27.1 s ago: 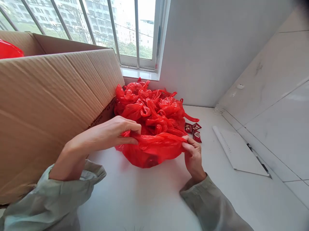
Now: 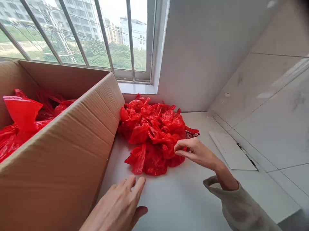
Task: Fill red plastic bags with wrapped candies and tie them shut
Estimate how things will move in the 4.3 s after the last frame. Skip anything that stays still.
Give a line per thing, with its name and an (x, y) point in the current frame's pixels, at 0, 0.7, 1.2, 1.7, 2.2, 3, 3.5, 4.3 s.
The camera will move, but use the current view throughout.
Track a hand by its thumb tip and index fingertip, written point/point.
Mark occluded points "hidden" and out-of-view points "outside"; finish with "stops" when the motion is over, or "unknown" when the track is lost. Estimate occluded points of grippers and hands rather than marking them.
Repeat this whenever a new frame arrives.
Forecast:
red plastic bag with candies: (151, 160) (151, 160) (153, 162) (159, 172) (166, 179) (170, 175) (169, 166) (167, 167)
right hand: (175, 153)/(176, 157) (179, 164)/(177, 164) (167, 152)/(163, 147) (164, 143)/(158, 143) (177, 166)/(173, 164) (179, 159)/(181, 159) (202, 162)/(201, 153) (186, 165)/(182, 173)

